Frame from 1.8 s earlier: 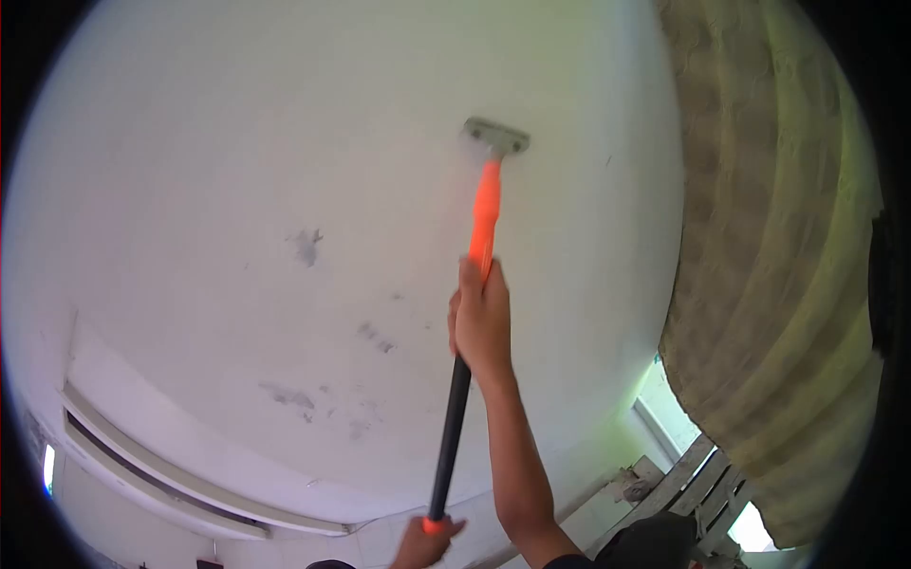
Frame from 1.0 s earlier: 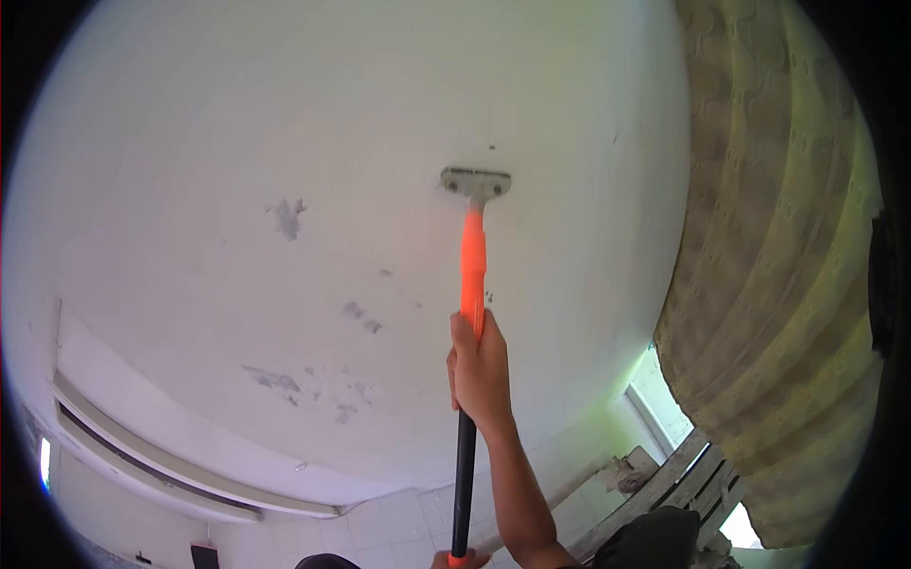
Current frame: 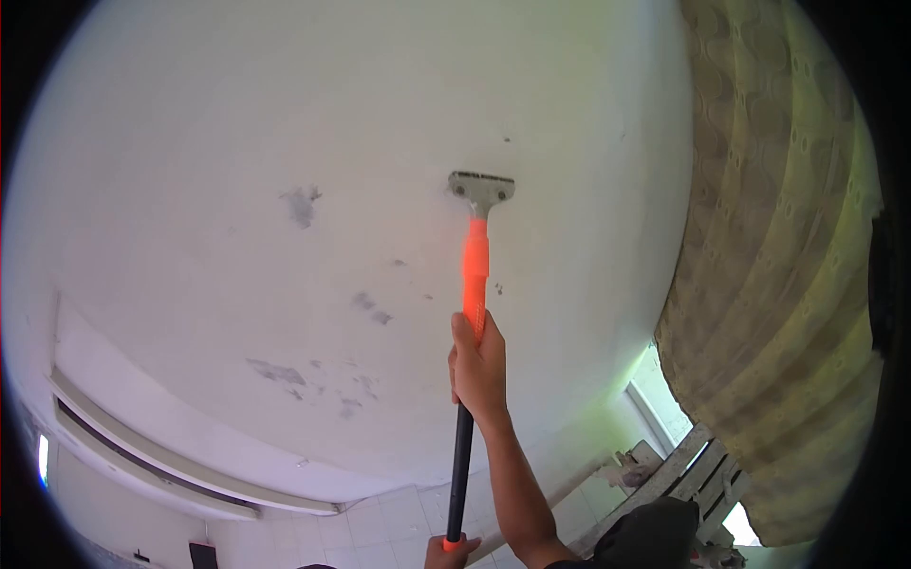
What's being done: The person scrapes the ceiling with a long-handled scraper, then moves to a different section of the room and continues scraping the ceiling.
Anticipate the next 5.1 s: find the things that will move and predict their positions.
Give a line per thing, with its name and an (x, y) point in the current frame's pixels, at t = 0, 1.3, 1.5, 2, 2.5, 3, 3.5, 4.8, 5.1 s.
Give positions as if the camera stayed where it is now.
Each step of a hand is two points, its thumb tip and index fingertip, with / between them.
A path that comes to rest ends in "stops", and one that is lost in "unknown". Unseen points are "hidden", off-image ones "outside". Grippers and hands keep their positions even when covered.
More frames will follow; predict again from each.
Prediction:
long-handled scraper with orange and black handle: (468, 384) (497, 369) (508, 332) (497, 373) (527, 376) (502, 358) (517, 357) (507, 360) (503, 359)
left hand: (477, 537)/(459, 552) (513, 515)/(508, 529) (515, 502)/(510, 519) (514, 525)/(505, 540) (501, 256)/(499, 265) (514, 220)/(512, 252) (532, 212)/(521, 253) (520, 213)/(514, 252) (517, 212)/(508, 254)
right hand: (460, 318)/(458, 337) (493, 289)/(494, 309) (501, 255)/(499, 272) (486, 300)/(485, 318) (515, 302)/(512, 312) (501, 445)/(485, 449) (510, 448)/(506, 460) (501, 455)/(494, 468) (493, 454)/(488, 469)

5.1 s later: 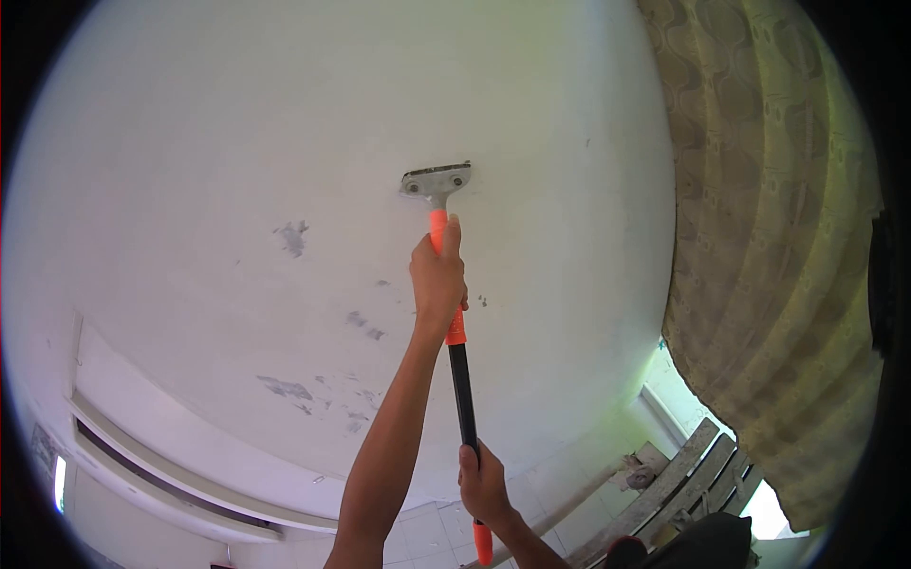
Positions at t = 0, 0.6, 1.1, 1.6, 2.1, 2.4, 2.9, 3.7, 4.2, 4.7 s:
long-handled scraper with orange and black handle: (458, 356) (459, 362) (444, 368) (473, 354) (495, 346) (451, 361) (443, 364) (476, 355) (447, 306) (449, 367)
left hand: (455, 220)/(453, 259) (458, 228)/(453, 266) (447, 234)/(445, 269) (450, 230)/(452, 263) (453, 229)/(463, 262) (443, 234)/(443, 270) (443, 235)/(440, 271) (452, 231)/(458, 268) (420, 156)/(424, 197) (441, 239)/(440, 274)
right hand: (462, 449)/(461, 464) (466, 447)/(463, 469) (448, 453)/(446, 477) (491, 429)/(495, 454) (518, 412)/(524, 440) (460, 431)/(458, 457) (450, 436)/(447, 467) (488, 425)/(495, 453) (474, 393)/(474, 431) (463, 434)/(457, 463)

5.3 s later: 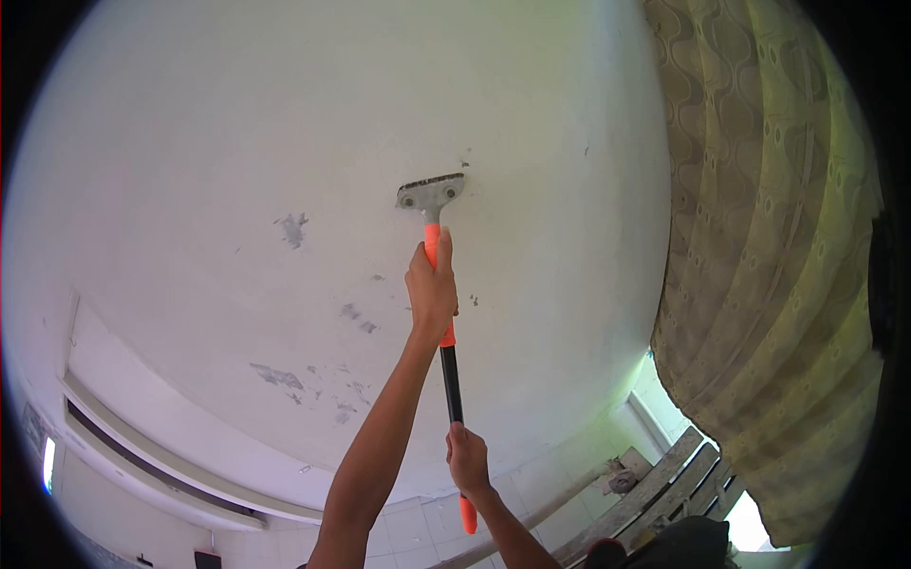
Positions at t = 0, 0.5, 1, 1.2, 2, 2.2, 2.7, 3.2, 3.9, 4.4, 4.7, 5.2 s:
long-handled scraper with orange and black handle: (448, 354) (438, 354) (451, 348) (462, 277) (466, 329) (472, 346) (478, 326) (457, 347) (462, 347) (483, 305) (423, 316) (344, 281)
left hand: (446, 229)/(444, 267) (443, 226)/(440, 262) (449, 217)/(447, 255) (443, 137)/(443, 175) (487, 198)/(475, 232) (495, 213)/(486, 247) (496, 193)/(487, 231) (474, 210)/(466, 247) (480, 210)/(471, 250) (498, 184)/(488, 209) (417, 223)/(393, 231) (337, 208)/(351, 234)
right hand: (457, 421)/(451, 450) (442, 422)/(437, 452) (459, 414)/(457, 445) (480, 360)/(481, 403) (460, 404)/(449, 439) (469, 418)/(456, 454) (476, 404)/(463, 440) (456, 426)/(444, 455) (462, 427)/(449, 456) (489, 388)/(476, 420) (445, 397)/(443, 423) (434, 471)/(387, 457)

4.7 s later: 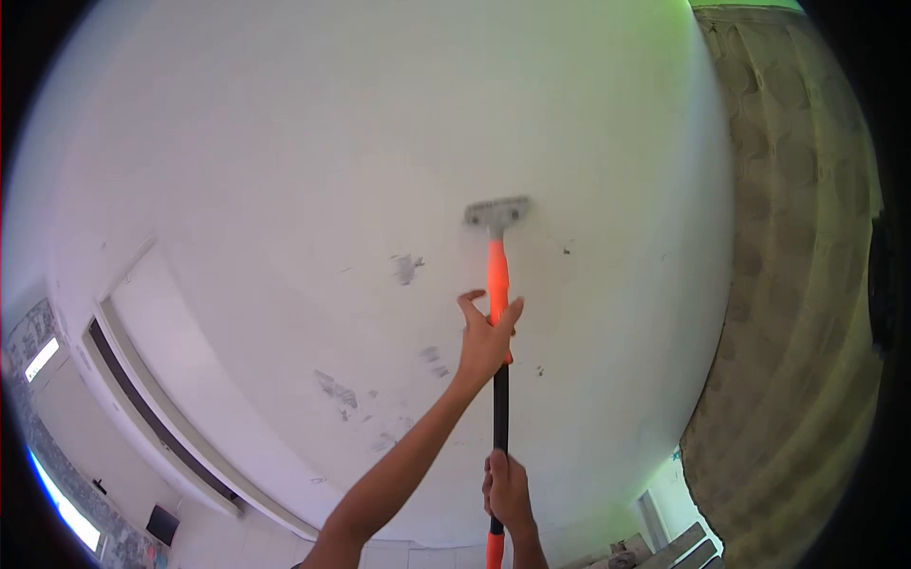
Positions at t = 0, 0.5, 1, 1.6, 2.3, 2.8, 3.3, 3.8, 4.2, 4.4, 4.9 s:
long-handled scraper with orange and black handle: (501, 378) (457, 334) (440, 336) (459, 322) (490, 309) (498, 275) (507, 315) (506, 321) (508, 316) (506, 326) (509, 331)
left hand: (518, 300)/(492, 300) (473, 276)/(470, 298) (464, 276)/(455, 299) (485, 246)/(477, 277) (523, 223)/(511, 253) (531, 181)/(517, 210) (541, 228)/(527, 255) (536, 229)/(522, 259) (540, 217)/(529, 248) (542, 231)/(526, 259) (546, 236)/(528, 264)
right hand: (498, 450)/(488, 472) (481, 506)/(437, 488) (445, 490)/(415, 478) (469, 483)/(426, 485) (493, 485)/(447, 479) (501, 449)/(453, 443) (513, 485)/(466, 483) (507, 489)/(461, 480) (514, 497)/(460, 494) (504, 496)/(458, 489) (508, 506)/(458, 497)

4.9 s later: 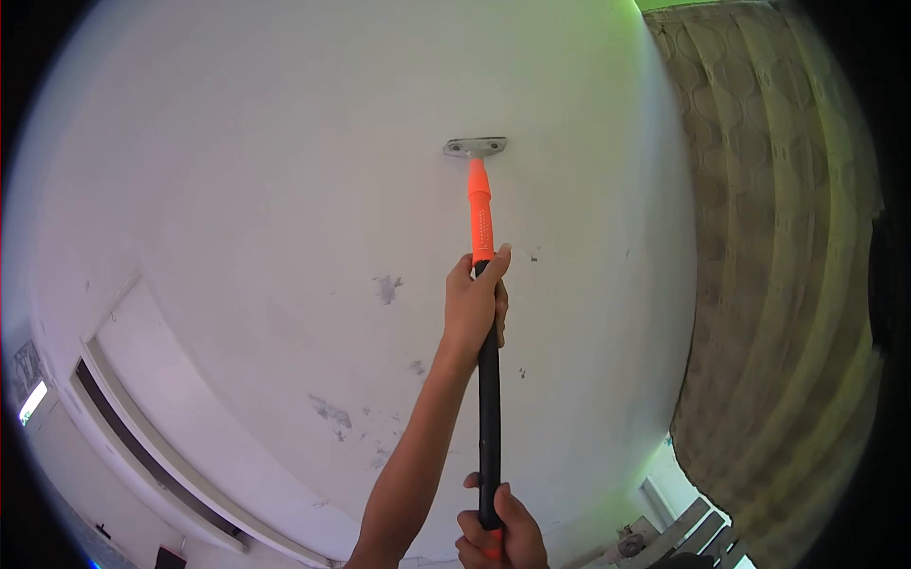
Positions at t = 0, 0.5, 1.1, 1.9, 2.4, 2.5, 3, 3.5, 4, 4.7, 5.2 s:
long-handled scraper with orange and black handle: (487, 327) (454, 311) (366, 300) (359, 309) (339, 340) (337, 339) (360, 314) (359, 334) (352, 309) (404, 284) (418, 275)
left hand: (509, 246)/(497, 271) (479, 236)/(472, 253) (398, 224)/(398, 232) (392, 235)/(390, 233) (371, 258)/(370, 262) (372, 255)/(371, 259) (383, 224)/(383, 228) (388, 283)/(409, 258) (373, 261)/(373, 250) (411, 246)/(404, 240) (428, 235)/(419, 231)
right hand: (509, 480)/(463, 481) (474, 458)/(432, 461) (379, 458)/(344, 457) (377, 459)/(337, 450) (347, 552)/(325, 524) (340, 544)/(320, 518) (386, 515)/(353, 499) (363, 536)/(334, 520) (343, 502)/(319, 496) (423, 460)/(389, 475) (434, 443)/(395, 465)

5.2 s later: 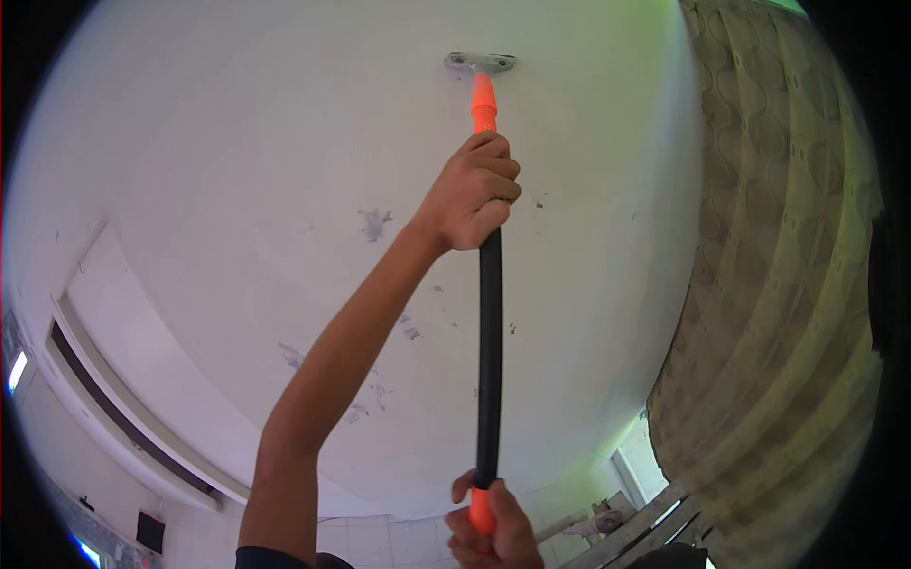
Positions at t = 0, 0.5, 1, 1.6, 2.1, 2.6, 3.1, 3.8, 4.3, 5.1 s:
long-handled scraper with orange and black handle: (491, 270) (538, 276) (545, 295) (595, 232) (508, 309) (496, 321) (452, 281) (413, 366) (465, 289) (417, 391)
left hand: (501, 213)/(485, 202) (537, 222)/(521, 212) (560, 232)/(540, 211) (593, 145)/(565, 129) (525, 233)/(513, 222) (508, 257)/(494, 243) (468, 213)/(448, 197) (423, 305)/(415, 287) (470, 165)/(446, 160) (431, 295)/(420, 280)
right hand: (500, 475)/(449, 495) (560, 466)/(517, 495) (535, 496)/(491, 534) (598, 448)/(552, 491) (502, 515)/(454, 549) (499, 514)/(454, 545) (485, 474)/(445, 497) (425, 553)/(393, 564) (516, 491)/(475, 520) (435, 563)/outside

